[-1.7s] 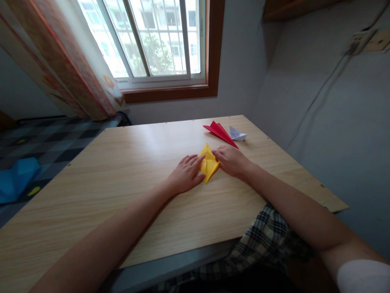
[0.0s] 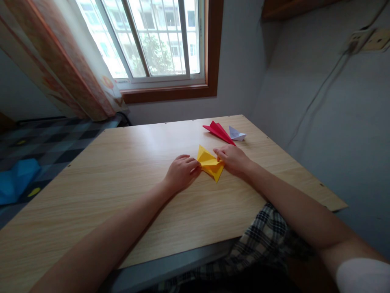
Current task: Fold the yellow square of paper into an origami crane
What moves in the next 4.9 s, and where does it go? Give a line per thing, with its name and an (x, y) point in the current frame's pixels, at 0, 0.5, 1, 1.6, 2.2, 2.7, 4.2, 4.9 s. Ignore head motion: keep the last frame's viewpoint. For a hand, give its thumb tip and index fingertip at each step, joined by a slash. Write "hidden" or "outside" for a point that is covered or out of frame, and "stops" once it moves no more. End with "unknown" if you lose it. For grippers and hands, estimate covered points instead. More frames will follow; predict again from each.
left hand: (201, 168)/(199, 171) (195, 165)/(194, 167) (201, 166)/(196, 166) (189, 162)/(193, 158) (193, 161)/(194, 161) (195, 161)/(199, 158) (191, 155)/(197, 154) (200, 163)/(199, 164)
right hand: (213, 150)/(219, 162) (210, 161)/(210, 158) (218, 155)/(211, 157) (216, 155)/(212, 160) (217, 155)/(216, 160) (219, 155)/(217, 158) (218, 156)/(214, 158) (215, 159)/(212, 160)

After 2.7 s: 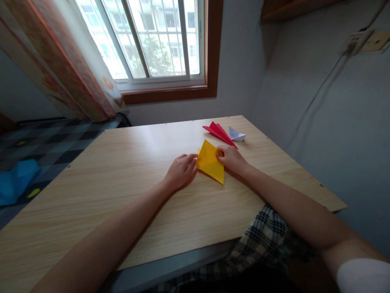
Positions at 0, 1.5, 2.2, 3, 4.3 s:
yellow origami paper: (210, 162) (209, 161) (208, 164) (205, 166) (203, 170)
left hand: (195, 162)/(199, 158) (191, 155)/(197, 154) (200, 163)/(199, 164) (195, 164)/(194, 166) (197, 170)/(198, 167)
right hand: (219, 156)/(217, 158) (218, 156)/(214, 158) (215, 159)/(212, 160) (214, 159)/(211, 161) (209, 168)/(212, 167)

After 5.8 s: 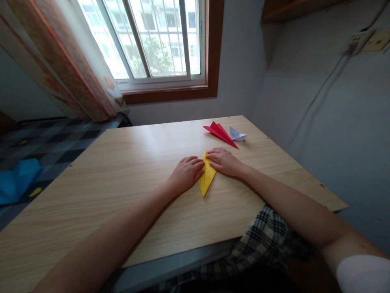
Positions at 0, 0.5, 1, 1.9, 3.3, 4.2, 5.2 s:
yellow origami paper: (206, 172) (206, 173) (206, 172) (208, 166) (206, 163) stops
left hand: (204, 171)/(206, 166) (206, 170)/(208, 165) (207, 176)/(209, 163) (208, 179)/(211, 167) (203, 171)/(204, 168) (197, 166)/(200, 165) (203, 171)/(205, 169)
right hand: (210, 163)/(206, 159) (209, 163)/(203, 158) (209, 162)/(205, 156) (214, 158)/(211, 152) (217, 164)/(209, 164) (214, 162)/(211, 164) (216, 163)/(208, 165)

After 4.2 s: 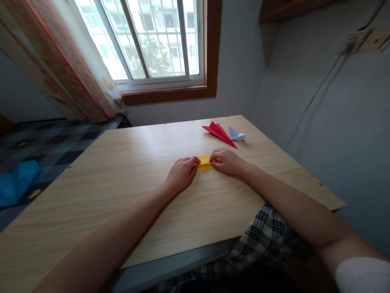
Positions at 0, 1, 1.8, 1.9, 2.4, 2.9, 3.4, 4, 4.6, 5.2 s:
left hand: (196, 166)/(199, 165) (202, 171)/(204, 169) (201, 170)/(203, 166) (202, 170)/(203, 167) (203, 169)/(202, 166) (202, 175)/(204, 168) (197, 173)/(206, 168) (198, 175)/(208, 170) (199, 176)/(210, 170) (204, 176)/(207, 172)

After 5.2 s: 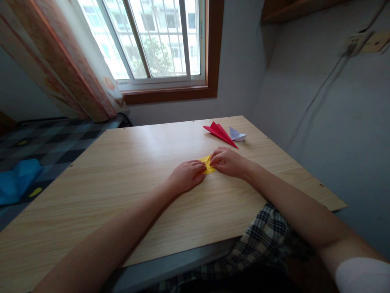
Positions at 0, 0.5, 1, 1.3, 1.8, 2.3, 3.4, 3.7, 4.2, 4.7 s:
left hand: (205, 176)/(208, 172) (203, 173)/(206, 172) (201, 170)/(202, 172) (196, 166)/(199, 166) (202, 169)/(202, 171) (200, 169)/(201, 170) (203, 167)/(203, 166) (201, 166)/(201, 166) (197, 158)/(194, 168) (197, 165)/(196, 160)
right hand: (215, 164)/(209, 168) (217, 160)/(214, 163) (216, 162)/(207, 161) (216, 164)/(204, 159) (212, 162)/(210, 165) (210, 169)/(211, 165) (212, 164)/(212, 164) (211, 162)/(219, 164) (210, 154)/(223, 160) (212, 158)/(221, 164)

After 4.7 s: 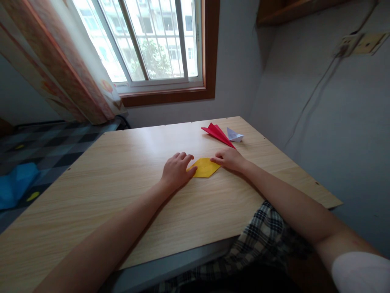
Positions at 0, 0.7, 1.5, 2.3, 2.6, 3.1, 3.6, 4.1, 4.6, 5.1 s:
left hand: (195, 166)/(194, 162) (205, 178)/(205, 176) (201, 172)/(201, 174) (200, 171)/(200, 162) (200, 171)/(199, 164) (199, 171)/(200, 164) (201, 173)/(202, 173) (201, 175)/(200, 178) (202, 175)/(200, 177) (199, 171)/(200, 170)
right hand: (210, 159)/(219, 164) (211, 159)/(211, 159) (208, 170)/(211, 171) (209, 169)/(203, 164) (209, 169)/(203, 168) (210, 169)/(205, 165) (210, 168)/(203, 168) (213, 167)/(211, 168) (215, 165)/(217, 167) (210, 169)/(204, 171)

